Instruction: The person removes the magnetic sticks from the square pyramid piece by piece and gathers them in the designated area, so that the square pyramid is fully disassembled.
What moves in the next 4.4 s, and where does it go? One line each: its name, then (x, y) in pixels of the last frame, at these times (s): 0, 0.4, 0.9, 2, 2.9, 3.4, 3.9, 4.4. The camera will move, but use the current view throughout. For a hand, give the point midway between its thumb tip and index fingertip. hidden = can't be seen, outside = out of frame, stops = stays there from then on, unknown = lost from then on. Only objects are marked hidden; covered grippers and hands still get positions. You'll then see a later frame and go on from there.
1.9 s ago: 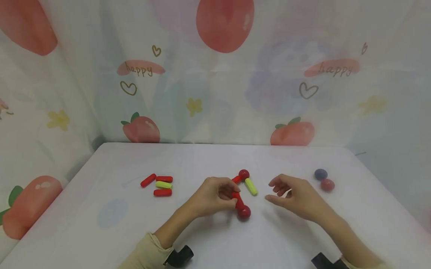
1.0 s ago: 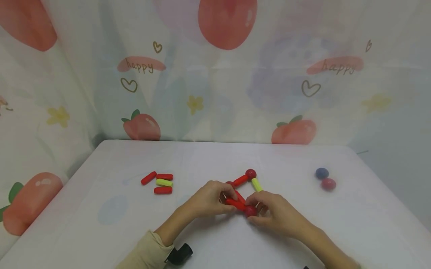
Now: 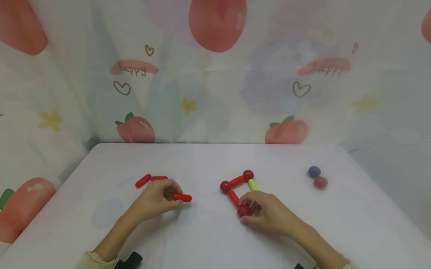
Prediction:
red magnetic stick: (182, 197) (154, 200) stops
red magnetic stick: (234, 197) (234, 197) (234, 197) (230, 206) (226, 203) (226, 203) stops
red magnetic stick: (236, 181) (236, 181) (236, 181) (222, 184) hidden hidden hidden hidden
yellow-green magnetic stick: (253, 185) (253, 185) (253, 185) (237, 185) (226, 184) (226, 185) (226, 185) (228, 189)
red magnetic ball: (243, 211) (243, 211) (244, 212) (245, 213) (250, 207) (293, 175) (300, 176) (300, 178)
red magnetic ball: (248, 175) (248, 175) (248, 175) (225, 177) (213, 179) (213, 179) stops
left hand: (191, 198) (163, 201) (162, 202) (244, 208) (238, 205) stops
right hand: (248, 213) (248, 213) (249, 213) (251, 215) (257, 207) (297, 176) (304, 176) (305, 179)

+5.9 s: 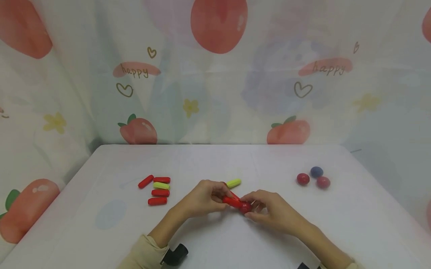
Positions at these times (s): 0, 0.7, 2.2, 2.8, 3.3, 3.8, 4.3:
red magnetic stick: (231, 202) (230, 204) (136, 189) (142, 192) (139, 197) stops
red magnetic stick: (236, 198) (235, 197) (236, 198) (235, 199) (233, 206) (232, 209) (229, 207)
yellow-green magnetic stick: (233, 183) (242, 186) (247, 188) (245, 188) (234, 188) (223, 189) hidden
red magnetic ball: (224, 185) (229, 186) (232, 186) (231, 186) hidden hidden hidden
left hand: (237, 203) (236, 204) (149, 190) (160, 189) (239, 206) (240, 210) (237, 209)

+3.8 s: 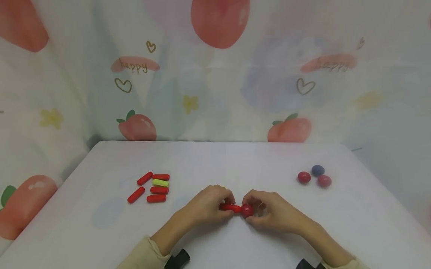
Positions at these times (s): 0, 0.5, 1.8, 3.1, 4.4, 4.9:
red magnetic stick: (232, 208) (228, 206) (227, 207) (229, 209) (165, 209) (155, 208)
yellow-green magnetic stick: (223, 188) hidden hidden (237, 197) (239, 200) (240, 201)
red magnetic ball: (246, 211) (247, 213) (311, 188) (315, 191) stops
left hand: (239, 208) (237, 208) (234, 208) (238, 212) (176, 211) (163, 211)
right hand: (252, 213) (253, 213) (316, 190) (251, 213) (249, 219) (252, 217)

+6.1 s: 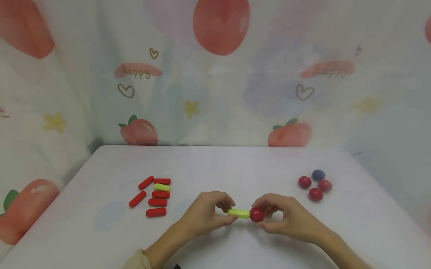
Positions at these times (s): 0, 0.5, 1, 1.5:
yellow-green magnetic stick: (239, 214) (238, 212) (224, 204) (148, 206)
red magnetic ball: (257, 214) (256, 212) (263, 208) (311, 201)
left hand: (242, 212) (243, 213) (226, 206) (158, 210)
right hand: (263, 216) (262, 214) (270, 210) (311, 204)

